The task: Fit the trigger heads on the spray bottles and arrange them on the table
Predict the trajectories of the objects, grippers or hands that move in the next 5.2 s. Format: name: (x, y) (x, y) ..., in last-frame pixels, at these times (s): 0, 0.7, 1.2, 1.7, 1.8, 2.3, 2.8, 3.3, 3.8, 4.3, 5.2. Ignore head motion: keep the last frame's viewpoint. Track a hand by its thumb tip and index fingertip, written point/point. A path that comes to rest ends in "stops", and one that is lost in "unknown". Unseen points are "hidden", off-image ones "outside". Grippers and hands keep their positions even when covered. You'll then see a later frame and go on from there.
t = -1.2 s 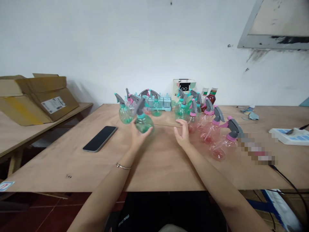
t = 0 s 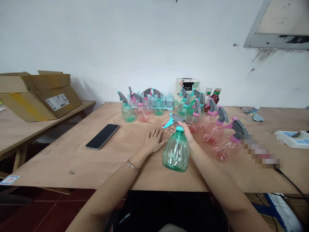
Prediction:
green spray bottle: (176, 149) (181, 152) (178, 153) (175, 153) (177, 153) (176, 139) (194, 134) (198, 130) stops
pink spray bottle: (142, 111) (142, 111) (142, 111) (142, 111) (142, 111) (142, 111) (142, 111) (142, 111) (146, 111) (176, 135) (177, 141)
left hand: (166, 140)/(162, 131) (167, 140)/(163, 131) (167, 140)/(163, 131) (167, 140)/(164, 132) (167, 140)/(164, 131) (166, 140)/(163, 131) (165, 138)/(160, 130) (146, 115)/(137, 107) (152, 115)/(140, 108) (178, 146)/(169, 129) (166, 139)/(161, 129)
right hand: (176, 121)/(170, 121) (181, 122)/(172, 124) (179, 124)/(169, 125) (175, 126)/(167, 127) (177, 126)/(168, 127) (177, 123)/(176, 124) (196, 118)/(198, 115) (198, 119)/(217, 114) (203, 132)/(213, 127) (170, 132)/(172, 116) (176, 122)/(165, 119)

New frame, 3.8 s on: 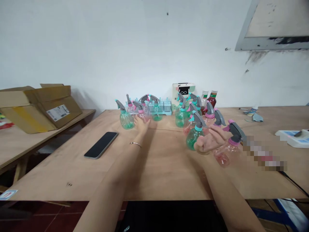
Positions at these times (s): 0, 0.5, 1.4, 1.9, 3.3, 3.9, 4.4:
pink spray bottle: (141, 118) (168, 143) (170, 148) (166, 153) (161, 156) (160, 155) (188, 156)
left hand: (150, 121)/(137, 115) (176, 152)/(165, 134) (164, 144)/(159, 135) (165, 148)/(163, 138) (163, 148)/(163, 139) (162, 150)/(163, 139) (167, 149)/(162, 138)
right hand: (199, 136)/(207, 131) (166, 138)/(167, 121) (171, 128)/(161, 125) (168, 133)/(164, 132) (163, 139)/(162, 136) (158, 141)/(157, 137) (183, 143)/(185, 140)

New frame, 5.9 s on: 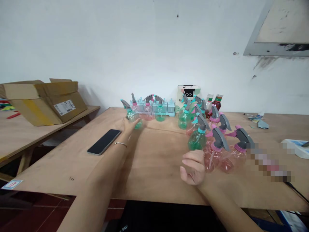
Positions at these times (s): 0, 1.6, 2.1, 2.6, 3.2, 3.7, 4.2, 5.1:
green spray bottle: (133, 117) (164, 159) (162, 162) (161, 161) (163, 162) (165, 145) (166, 121) (172, 112)
right hand: (180, 165)/(180, 163) (169, 132)/(164, 131) (169, 136)/(163, 132) (167, 136)/(163, 134) (166, 138)/(163, 134) (169, 133)/(172, 125) (166, 138)/(175, 125) (165, 157)/(168, 144)

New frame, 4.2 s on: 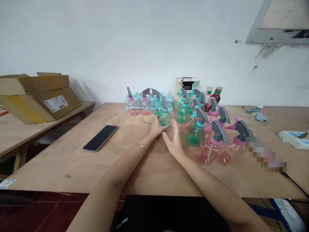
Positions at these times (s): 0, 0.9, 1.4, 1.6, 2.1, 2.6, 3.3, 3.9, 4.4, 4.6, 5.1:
green spray bottle: (165, 116) (170, 105) stops
green spray bottle: (157, 106) (157, 106) (157, 106) (158, 109) (158, 130) (156, 154) (159, 154) (156, 158) (155, 159) (154, 149) (160, 119)
left hand: (169, 126)/(161, 115) (163, 110)/(160, 108) (160, 100)/(156, 98) (158, 100)/(156, 99) (154, 114)/(152, 116) (159, 131)/(163, 130) (161, 134)/(166, 130) (156, 133)/(159, 132) (155, 133)/(158, 132) (153, 126)/(157, 123) (166, 108)/(165, 104)
right hand: (164, 133)/(173, 119) (164, 152)/(167, 139) stops

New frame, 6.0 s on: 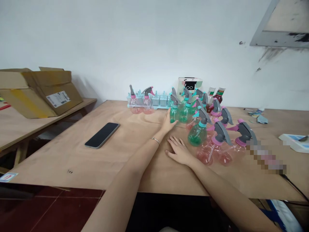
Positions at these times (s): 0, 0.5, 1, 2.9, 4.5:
pink spray bottle: (147, 104) (147, 104) hidden (165, 146) (166, 138)
left hand: (177, 121)/(171, 107) (150, 105)/(142, 100) unknown

